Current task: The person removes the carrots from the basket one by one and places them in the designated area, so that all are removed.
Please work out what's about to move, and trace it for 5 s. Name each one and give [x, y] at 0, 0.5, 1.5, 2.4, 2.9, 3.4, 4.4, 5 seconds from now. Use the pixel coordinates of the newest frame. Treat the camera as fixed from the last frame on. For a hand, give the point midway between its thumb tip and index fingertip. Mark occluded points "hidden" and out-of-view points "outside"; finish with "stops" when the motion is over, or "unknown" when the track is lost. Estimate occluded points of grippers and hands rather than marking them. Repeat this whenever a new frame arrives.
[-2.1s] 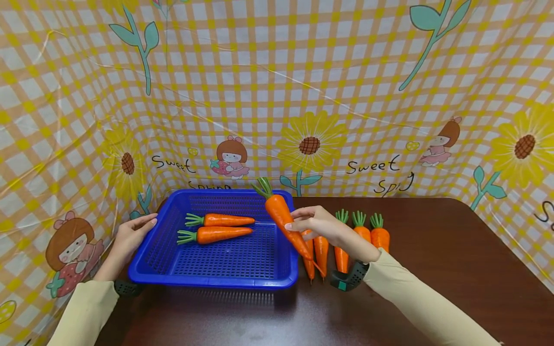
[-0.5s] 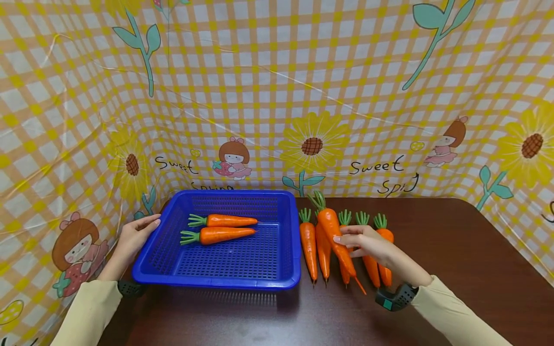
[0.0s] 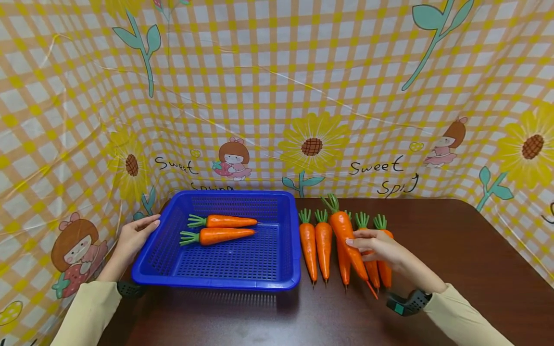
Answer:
toy carrot with long root tip: [348, 241] [362, 247] [383, 251] [400, 247] [406, 249] [411, 251] [409, 255] [403, 256]
right hand: [363, 236] [377, 241] [399, 244] [417, 242] unknown

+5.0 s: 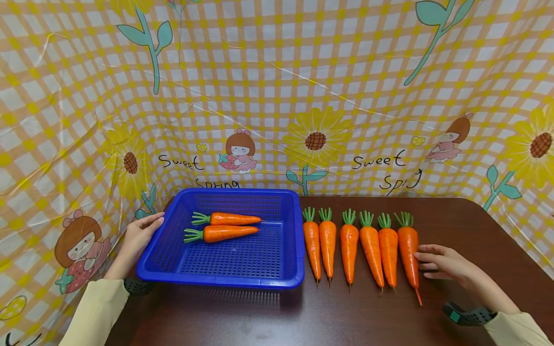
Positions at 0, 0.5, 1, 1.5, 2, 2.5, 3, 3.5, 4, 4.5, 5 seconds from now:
right hand: [430, 249] [428, 248] [428, 248] [428, 246] [422, 240] [403, 237] [378, 232] [356, 228] [338, 220] [321, 210] [301, 207]

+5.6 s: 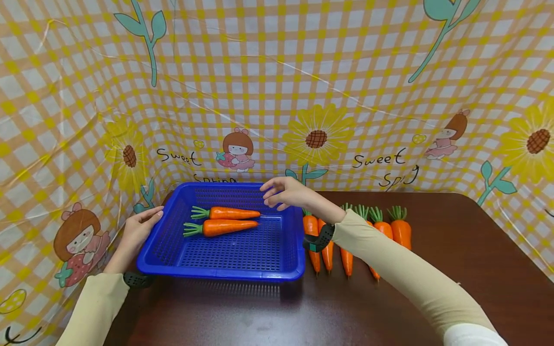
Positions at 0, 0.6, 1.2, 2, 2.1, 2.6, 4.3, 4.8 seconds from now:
right hand: [278, 195] [256, 194] [241, 189] [229, 199] [229, 200] [235, 208] [239, 230] unknown

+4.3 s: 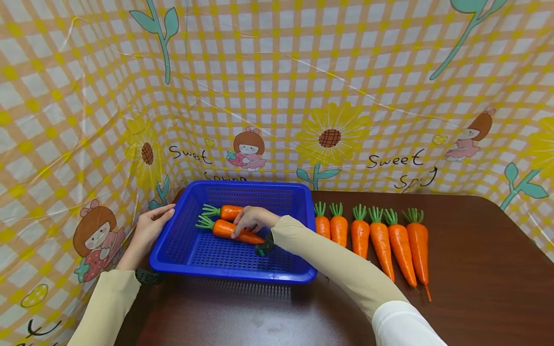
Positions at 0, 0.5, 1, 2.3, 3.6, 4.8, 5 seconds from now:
orange toy carrot: [236, 233] [237, 236] [237, 239] [240, 236] [256, 229] [286, 222] [291, 224]

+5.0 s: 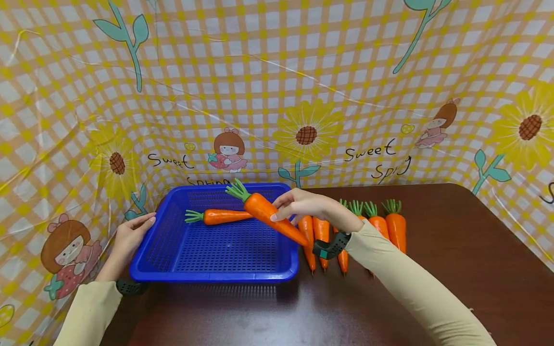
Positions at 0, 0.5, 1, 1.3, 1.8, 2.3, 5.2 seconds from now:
orange toy carrot: [273, 217] [294, 217] [311, 217] [324, 218] [344, 221] [363, 228] hidden
right hand: [286, 212] [307, 210] [326, 210] [338, 210] [358, 211] [378, 218] unknown

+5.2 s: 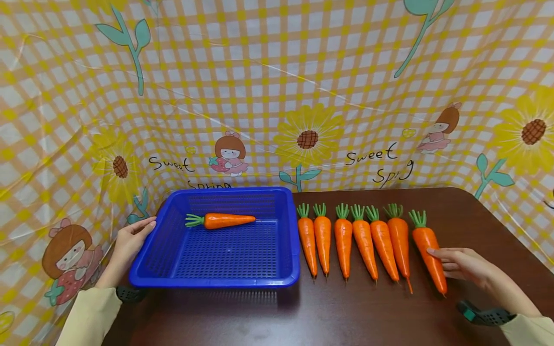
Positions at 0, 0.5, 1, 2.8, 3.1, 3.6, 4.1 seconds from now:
orange toy carrot: hidden [429, 256] [423, 250] [416, 248] stops

